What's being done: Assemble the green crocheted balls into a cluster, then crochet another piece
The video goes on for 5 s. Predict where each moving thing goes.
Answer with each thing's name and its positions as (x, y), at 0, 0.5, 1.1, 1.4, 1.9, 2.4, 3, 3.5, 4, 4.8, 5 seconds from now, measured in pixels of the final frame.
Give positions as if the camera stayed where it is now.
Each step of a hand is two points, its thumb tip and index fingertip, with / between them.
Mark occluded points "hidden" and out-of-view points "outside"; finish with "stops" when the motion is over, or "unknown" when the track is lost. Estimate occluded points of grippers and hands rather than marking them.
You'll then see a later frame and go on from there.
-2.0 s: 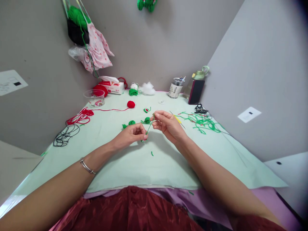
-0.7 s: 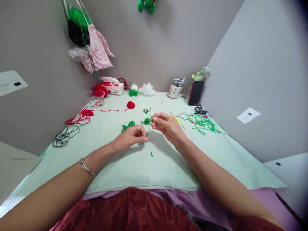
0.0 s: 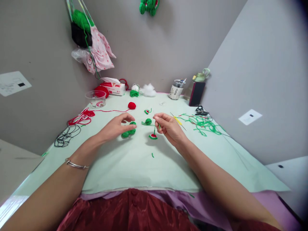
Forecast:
cluster of green crocheted balls: (129, 131) (136, 131) (139, 136) (143, 132) (144, 133) (141, 134) (144, 133) (142, 130) (141, 131) stops
crocheted watermelon slice with yarn tail: (153, 137) (149, 136) (151, 139) (148, 140) (153, 143) (150, 139) hidden hidden (152, 133) hidden hidden
metal yarn needle: (155, 119) (152, 119) hidden hidden hidden hidden hidden hidden (149, 121) (146, 126) (146, 126)
left hand: (136, 126)/(134, 122) (138, 124)/(137, 120) (143, 126)/(143, 125) (141, 122)/(142, 120) (148, 134)/(149, 129) (142, 121)/(151, 131) (148, 132)/(155, 131) (145, 126)/(151, 130) (144, 126)/(148, 126) (145, 128)/(148, 128) (146, 129)/(148, 128)
right hand: (154, 117)/(154, 119) (151, 121)/(153, 122) (142, 130)/(142, 130) (146, 126)/(146, 127) (148, 124)/(150, 126) (149, 123)/(150, 125) (149, 123)/(150, 126) (149, 121)/(149, 125) (151, 120)/(150, 121) (147, 124)/(149, 125) (147, 125)/(148, 126)

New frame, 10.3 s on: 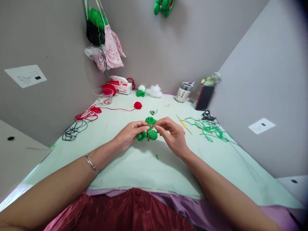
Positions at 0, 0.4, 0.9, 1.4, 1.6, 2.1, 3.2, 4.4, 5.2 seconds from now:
cluster of green crocheted balls: (148, 133) (150, 135) (145, 141) (145, 142) (146, 142) (146, 142) (148, 131) (151, 132) (148, 137)
crocheted watermelon slice with yarn tail: hidden hidden hidden hidden hidden (150, 142) (148, 122) (148, 124) hidden
metal yarn needle: (154, 126) (154, 126) hidden hidden hidden (158, 125) (159, 120) hidden hidden
left hand: (152, 127)/(152, 129) (153, 130)/(152, 132) (153, 134)/(153, 133) (153, 135)/(150, 131) (153, 136)/(153, 135) (153, 137)/(153, 141) (149, 124)/(151, 124) (149, 123)/(153, 125) (152, 128)/(149, 129)
right hand: (156, 126)/(156, 128) (156, 126)/(155, 128) (152, 130)/(149, 127) (152, 134)/(147, 134) (153, 135)/(151, 136) (160, 124)/(158, 125) (160, 122)/(160, 124) (158, 124)/(159, 126) (154, 129)/(150, 129)

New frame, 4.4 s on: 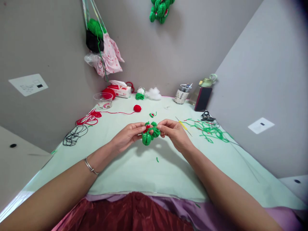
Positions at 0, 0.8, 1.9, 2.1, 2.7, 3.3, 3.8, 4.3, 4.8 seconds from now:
cluster of green crocheted balls: (150, 135) (147, 140) (146, 138) (146, 137) (146, 136) (147, 138) (144, 138) (146, 147) (146, 148)
metal yarn needle: hidden hidden (159, 124) (155, 127) (152, 129) (151, 130) (153, 130) (155, 129) (157, 129)
left hand: (148, 127)/(152, 129) (151, 131)/(149, 132) (148, 128)/(147, 128) (148, 127)/(146, 126) (148, 128)/(146, 126) (150, 130)/(146, 130) (150, 130)/(149, 130) (155, 139)/(153, 140) (155, 140)/(154, 141)
right hand: (157, 127)/(158, 129) (153, 132)/(150, 132) (160, 123)/(159, 123) (156, 128)/(154, 129) (155, 131)/(152, 133) (152, 131)/(151, 132) (151, 133)/(152, 132) (152, 136)/(152, 138) (158, 124)/(159, 128)

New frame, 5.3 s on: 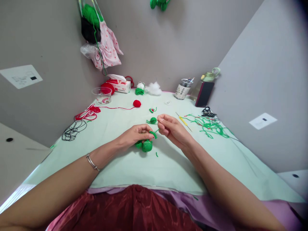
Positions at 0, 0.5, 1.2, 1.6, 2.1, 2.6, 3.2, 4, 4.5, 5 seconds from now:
cluster of green crocheted balls: (145, 144) (143, 133) (142, 131) (142, 131) (144, 133) (145, 131) (145, 138) (147, 141) (147, 141) (146, 138)
metal yarn needle: (158, 121) (154, 121) (151, 126) (151, 127) (151, 126) hidden hidden (153, 126) (166, 117) (157, 121)
left hand: (155, 136)/(153, 135) (149, 127)/(147, 125) (147, 124)/(145, 123) (148, 125)/(146, 124) (150, 125)/(147, 125) (149, 123)/(147, 124) (154, 132)/(152, 135) (156, 135)/(152, 138) (156, 137)/(152, 138) (154, 131)/(150, 135)
right hand: (159, 118)/(160, 122) (156, 122)/(155, 123) (153, 128)/(152, 130) (154, 128)/(153, 132) (152, 127)/(152, 128) (153, 127)/(150, 123) (153, 126)/(150, 128) (153, 129)/(153, 131) (169, 111)/(170, 113) (159, 119)/(157, 122)

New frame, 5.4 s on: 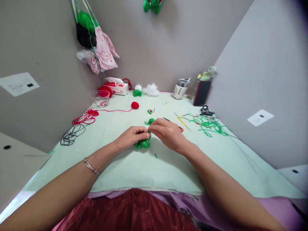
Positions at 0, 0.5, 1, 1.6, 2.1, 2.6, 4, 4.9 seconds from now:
cluster of green crocheted balls: (143, 143) (144, 147) (144, 147) (145, 140) (145, 137) (145, 134) (150, 136) (147, 139)
left hand: (151, 135)/(146, 140) (154, 140)/(145, 144) (152, 142)/(149, 141) (150, 133)/(147, 133) (149, 128)/(148, 128) (147, 130)/(145, 127) (149, 131)/(148, 132) (150, 129)/(146, 127)
right hand: (152, 129)/(148, 132) (152, 135)/(151, 138) (154, 137)/(152, 139) (150, 134)/(150, 134) (152, 129)/(151, 132) (152, 125)/(147, 126) (154, 126)/(152, 122) (151, 126)/(150, 129)

